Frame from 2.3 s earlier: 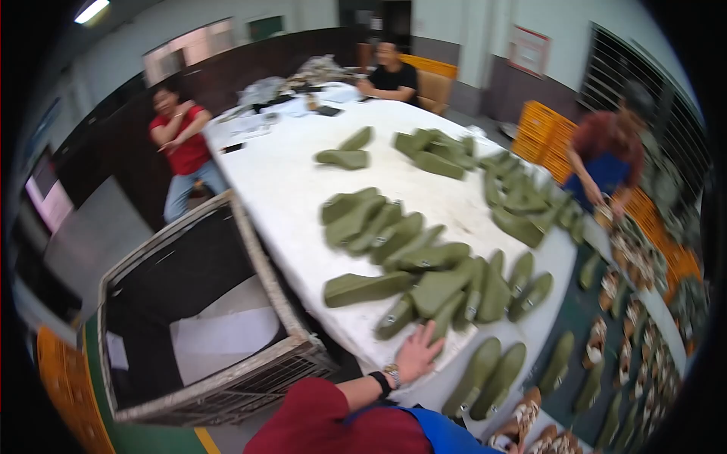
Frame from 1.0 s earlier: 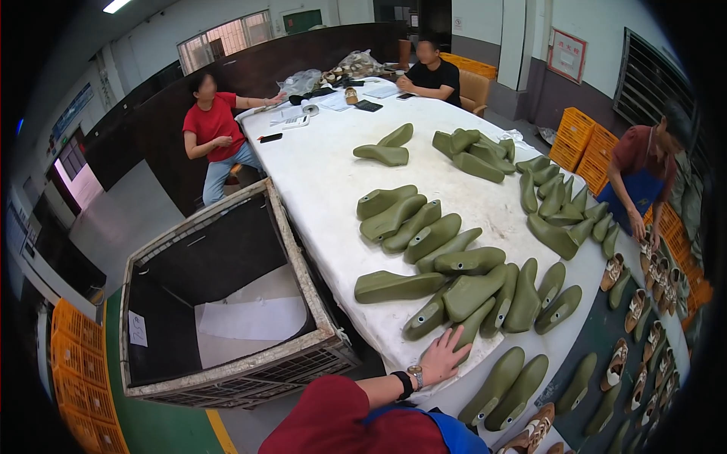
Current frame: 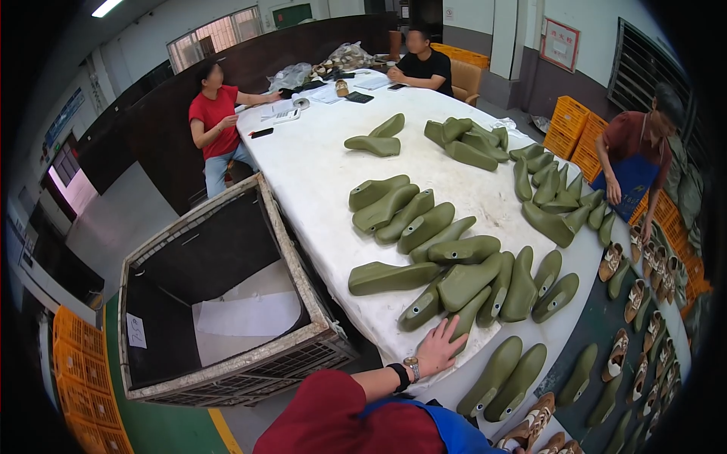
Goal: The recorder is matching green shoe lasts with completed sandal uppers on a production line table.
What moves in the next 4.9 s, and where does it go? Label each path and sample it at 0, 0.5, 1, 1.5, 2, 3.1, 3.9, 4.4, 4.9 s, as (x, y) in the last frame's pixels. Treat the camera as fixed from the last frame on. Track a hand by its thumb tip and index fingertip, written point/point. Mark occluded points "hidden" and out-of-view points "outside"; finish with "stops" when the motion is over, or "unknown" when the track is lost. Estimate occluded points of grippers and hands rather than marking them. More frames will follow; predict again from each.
brown and white shoe upper: (527, 424) (527, 424) (527, 424) (527, 424) (541, 424) (599, 327) (602, 321) (605, 332) (605, 332)
green shoe last: (467, 316) (467, 316) (467, 316) (467, 316) (467, 316) (467, 316) (467, 316) (467, 323) (473, 348)
right hand: (527, 411)/(536, 402) (530, 411)/(540, 402) (533, 407)/(544, 397) (521, 449)/(538, 444) (510, 449)/(520, 444) (558, 362)/(561, 357) (585, 340)/(594, 337) (520, 371)/(527, 360) (505, 390)/(526, 376)

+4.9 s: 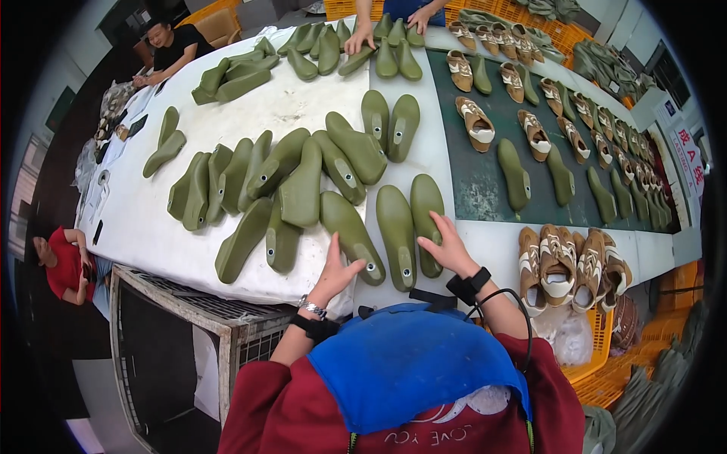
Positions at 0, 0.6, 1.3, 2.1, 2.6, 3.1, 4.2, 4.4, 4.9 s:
green shoe last: (351, 236) (373, 245) stops
green shoe last: (428, 224) (438, 231) (439, 240) stops
green shoe last: (402, 127) (402, 127) (404, 117) (437, 147) stops
green shoe last: (375, 119) (375, 119) (373, 113) (411, 140) stops
green shoe last: (357, 148) (357, 148) (361, 150) (390, 144) stops
green shoe last: (337, 167) (337, 167) (329, 157) (364, 142) stops
green shoe last: (301, 185) (301, 185) (301, 185) (301, 185) (321, 179) (338, 155) stops
green shoe last: (278, 162) (278, 162) (278, 162) (278, 162) (278, 162) (275, 164) (309, 163) stops
green shoe last: (283, 236) (283, 236) (283, 236) (283, 236) (283, 236) hidden (302, 231) (333, 248) (339, 249)
left hand: (358, 257)/(338, 238) (388, 258)/(366, 224) (370, 181)/(338, 156) (379, 163)/(363, 139) (329, 203)/(307, 180) (319, 166)/(306, 142) (284, 257)/(273, 246) (331, 277)/(316, 270) (285, 274)/(259, 246)
right hand: (421, 243)/(431, 215) (430, 245)/(438, 222) (377, 136)/(390, 126) (424, 150)/(440, 135) (433, 168)/(449, 146) stops

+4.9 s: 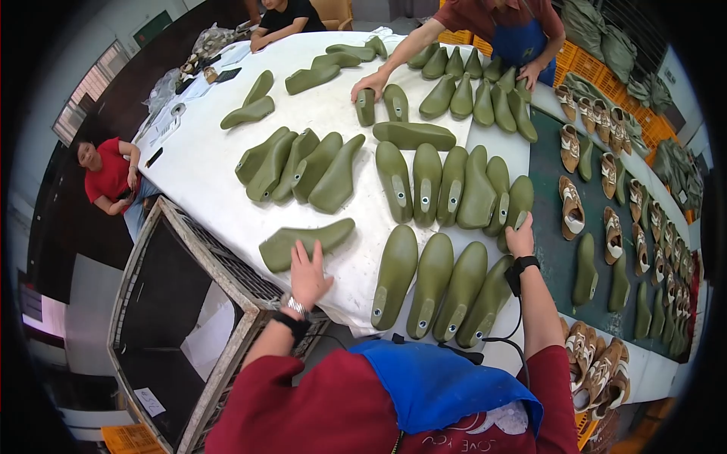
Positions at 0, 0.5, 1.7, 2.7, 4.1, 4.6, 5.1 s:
green shoe last: (518, 210) (515, 209) (525, 228) (548, 253) stops
green shoe last: (304, 244) (327, 258) (367, 253) stops
left hand: (329, 279)/(316, 244) (324, 268)/(305, 267) (373, 277)/(369, 268) (390, 277)/(382, 268) stops
right hand: (509, 228)/(529, 212) (506, 227)/(527, 210) (523, 247)/(541, 234) (495, 308)/(497, 296) (489, 310)/(491, 299) (484, 311)/(486, 302) (481, 311)/(484, 300)

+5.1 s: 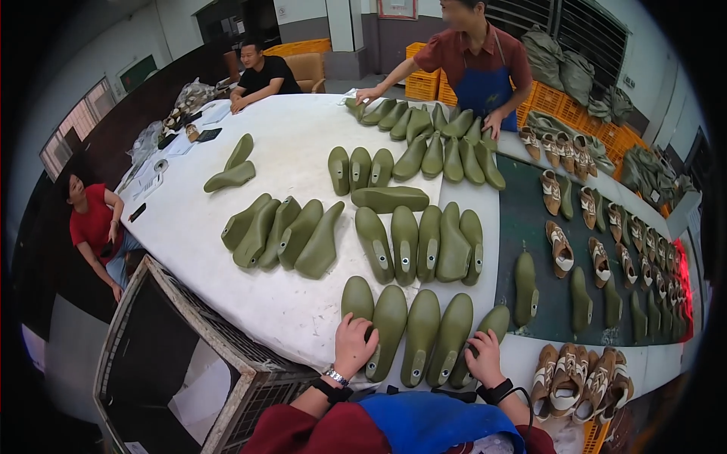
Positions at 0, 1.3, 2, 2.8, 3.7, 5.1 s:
brown and white shoe upper: (543, 380) (543, 380) (543, 380) (533, 385) (536, 249) (504, 240)
left hand: (375, 332)/(369, 325) (321, 325)/(306, 313) (305, 314)/(288, 306) unknown
right hand: (468, 352)/(470, 342) (469, 348)/(471, 339) (520, 368)/(529, 356) (517, 421)/(522, 414) (541, 269)/(542, 260) outside

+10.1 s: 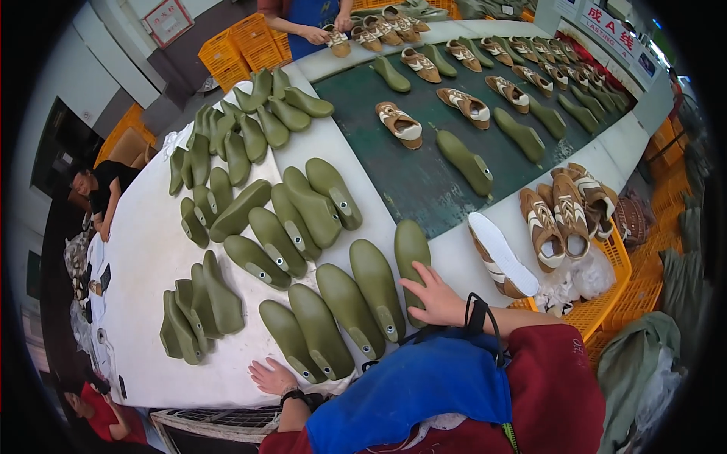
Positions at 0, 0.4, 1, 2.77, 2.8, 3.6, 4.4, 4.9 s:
brown and white shoe upper: (501, 255) (501, 255) (501, 255) (470, 261) (469, 263) (461, 262) (463, 265) (396, 173)
green shoe last: (413, 270) (406, 225) (400, 200) (420, 201) stops
right hand: (413, 303)/(401, 277) (409, 236)/(403, 210) (407, 214)/(402, 188) (471, 309)/(475, 301) (464, 313)/(469, 304) (469, 314)/(472, 302) (467, 312)/(471, 302) (416, 195)/(414, 181)

